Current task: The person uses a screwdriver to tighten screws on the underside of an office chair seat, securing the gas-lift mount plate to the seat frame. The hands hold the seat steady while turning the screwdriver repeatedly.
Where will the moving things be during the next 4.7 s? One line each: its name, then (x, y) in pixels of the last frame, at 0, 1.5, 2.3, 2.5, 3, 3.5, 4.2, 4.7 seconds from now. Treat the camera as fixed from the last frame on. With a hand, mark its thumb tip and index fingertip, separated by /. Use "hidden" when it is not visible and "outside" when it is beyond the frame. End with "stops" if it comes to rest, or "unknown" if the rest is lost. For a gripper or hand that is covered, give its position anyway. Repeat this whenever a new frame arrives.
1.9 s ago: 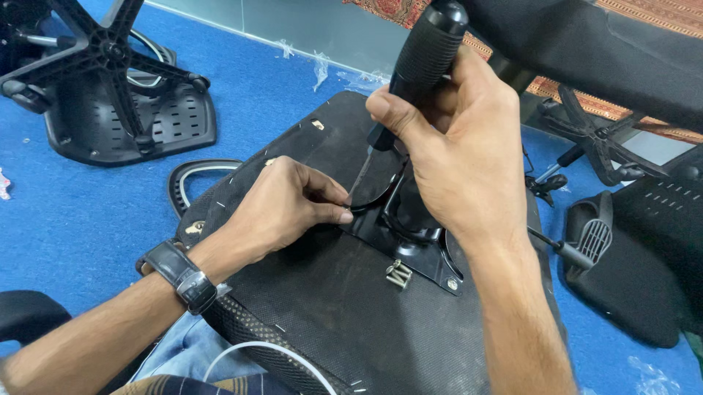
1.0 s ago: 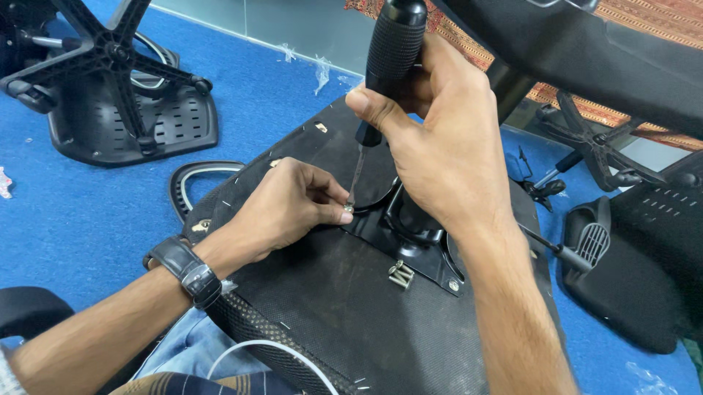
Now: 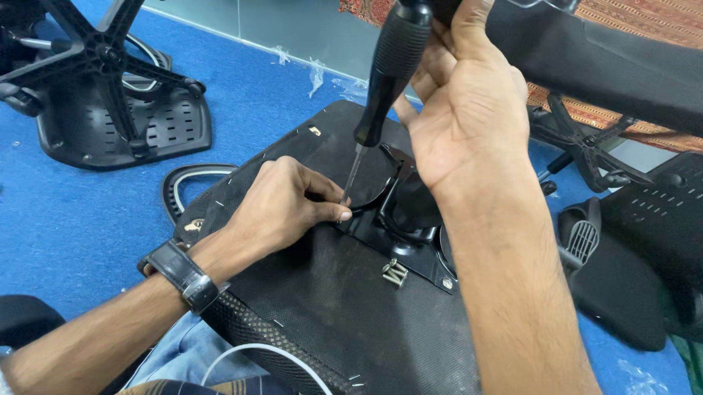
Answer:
black-handled screwdriver: (383, 90) (390, 80) (377, 93) (376, 93) (376, 88) (375, 86) (369, 85) (377, 40)
left hand: (344, 212)/(341, 199) (342, 227)/(345, 203) (351, 221)/(341, 210) (351, 220)/(342, 210) (352, 214)/(344, 206) (342, 224)/(337, 207) (346, 221)/(341, 208) (348, 222)/(344, 206)
right hand: outside/(424, 11) (373, 100)/(364, 93) (357, 113)/(364, 105) (356, 112)/(363, 102) (353, 112)/(360, 104) (354, 108)/(359, 103) (350, 111)/(359, 104) (355, 56)/(369, 44)

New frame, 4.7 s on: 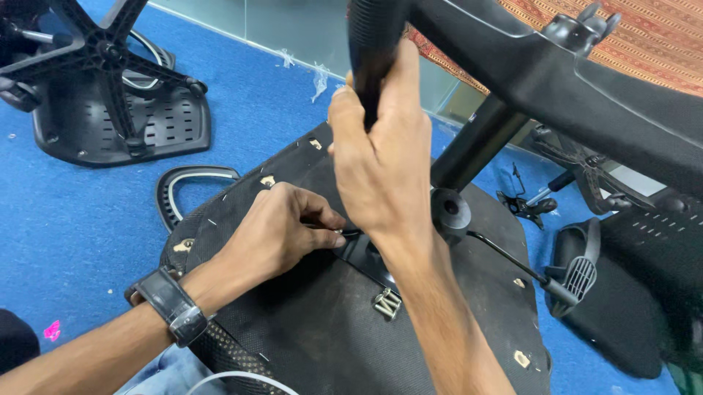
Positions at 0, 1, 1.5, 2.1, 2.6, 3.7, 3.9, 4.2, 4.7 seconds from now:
black-handled screwdriver: (370, 71) (233, 106) (384, 62) (425, 113) (396, 120) (356, 106) (355, 107) (362, 110) (353, 119)
silver screw: (338, 233) (339, 235) (340, 237) (338, 235) (338, 237) (342, 231) (343, 229) (344, 231) (334, 249)
left hand: (339, 242)/(336, 226) (345, 224)/(338, 202) (334, 247)/(338, 228) (331, 237)/(337, 226) (335, 237)/(338, 225) (346, 235)/(340, 223) (344, 234)/(341, 224) (344, 235)/(341, 224) (341, 239)/(339, 237)
right hand: (347, 87)/(362, 74) (296, 123)/(307, 124) (346, 52)/(363, 98) (387, 103)/(397, 136) (362, 94)/(365, 127) (319, 123)/(367, 114) (331, 123)/(347, 104) (332, 124)/(353, 112) (327, 130)/(337, 115)

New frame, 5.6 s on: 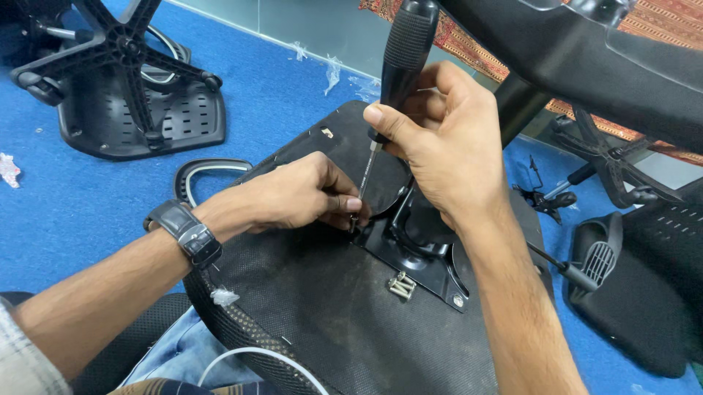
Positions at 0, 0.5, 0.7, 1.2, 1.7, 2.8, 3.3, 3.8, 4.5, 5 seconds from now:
black-handled screwdriver: (392, 97) (398, 95) (399, 100) (393, 104) (418, 109) (419, 104) (416, 102) (418, 100) (408, 67) (411, 61)
left hand: (368, 205)/(368, 218) (405, 143)/(398, 166) (407, 147)/(391, 171) (432, 136)/(401, 161) (431, 148)/(404, 160) (433, 134)/(417, 144) (427, 135)/(421, 126) (364, 219)/(352, 210) (360, 219)/(348, 213) (364, 221)/(360, 211)
right hand: (373, 110)/(394, 89) (365, 113)/(391, 89) (408, 15)/(385, 21) (377, 30)/(390, 66) (394, 53)/(393, 67) (406, 61)/(416, 66) (408, 63)/(414, 64) (397, 30)/(415, 71) (367, 41)/(386, 71) (368, 27)/(389, 61)

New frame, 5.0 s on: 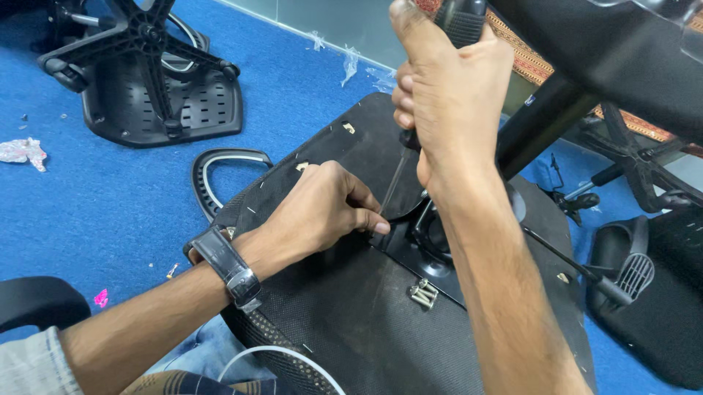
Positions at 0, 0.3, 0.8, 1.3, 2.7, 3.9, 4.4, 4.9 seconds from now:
black-handled screwdriver: (445, 60) (424, 84) (411, 108) (425, 102) (414, 95) (426, 97) (431, 106) (450, 108)
left hand: (380, 226)/(375, 214) (376, 221)/(377, 214) (377, 230)/(375, 216) (373, 235)/(367, 219) (387, 211)/(370, 218) (380, 211)/(376, 211) stops
right hand: (400, 22)/(420, 60) (391, 48)/(415, 53) (370, 104)/(394, 83) (417, 76)/(416, 40) (421, 54)/(396, 45) (403, 124)/(426, 72) (420, 124)/(416, 89) (414, 122)/(440, 94)

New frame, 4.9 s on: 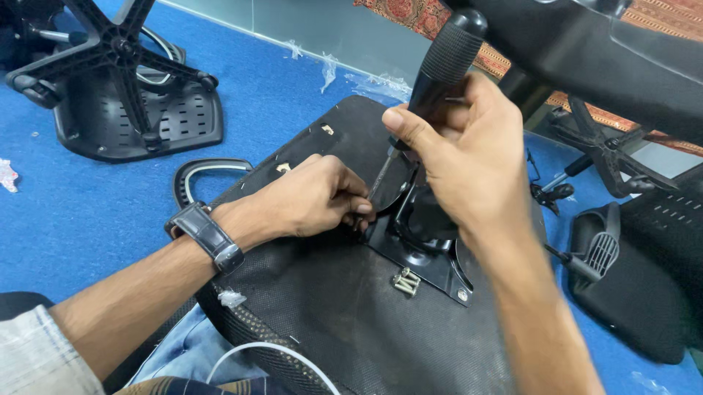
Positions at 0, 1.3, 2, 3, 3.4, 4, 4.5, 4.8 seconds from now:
black-handled screwdriver: (423, 101) (405, 108) (415, 106) (424, 105) (400, 103) (420, 110) (411, 101) (403, 104)
left hand: (365, 208)/(362, 219) (366, 213)/(361, 226) (361, 217)/(369, 224) (360, 230)/(357, 219) (361, 228)/(354, 217) (364, 209)/(365, 212) stops
right hand: (389, 114)/(412, 87) (386, 130)/(398, 87) (385, 117)/(393, 79) (401, 120)/(419, 100) (384, 118)/(384, 92) (391, 122)/(417, 114) (383, 112)/(389, 92) (373, 119)/(401, 110)

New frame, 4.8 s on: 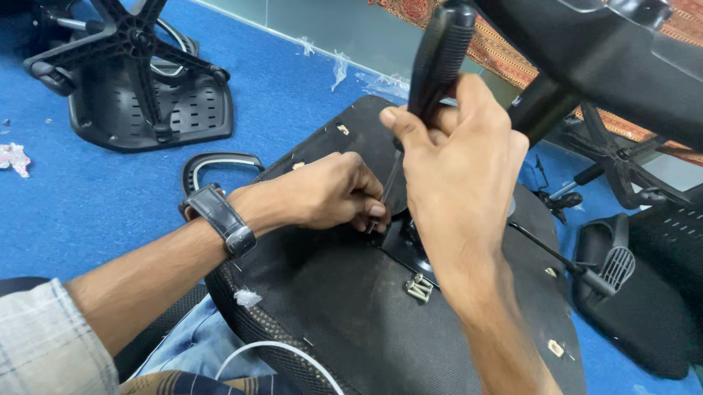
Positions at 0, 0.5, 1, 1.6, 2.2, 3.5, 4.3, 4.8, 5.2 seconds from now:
black-handled screwdriver: (422, 103) (431, 106) (434, 113) (425, 113) (427, 111) (429, 114) (446, 112) (435, 113) (433, 110)
left hand: (378, 210)/(377, 219) (379, 211)/(378, 225) (387, 215)/(382, 226) (384, 215)/(379, 227) (391, 209)/(385, 216) (390, 207)/(395, 218) (386, 211)/(396, 221) (395, 200)/(385, 214) (394, 200)/(382, 212)
right hand: (392, 117)/(420, 109) (394, 126)/(417, 111) (403, 121)/(416, 107) (410, 137)/(425, 106) (400, 131)/(428, 103) (397, 134)/(429, 114) (406, 117)/(422, 94) (404, 109)/(418, 109) (409, 103)/(414, 99)

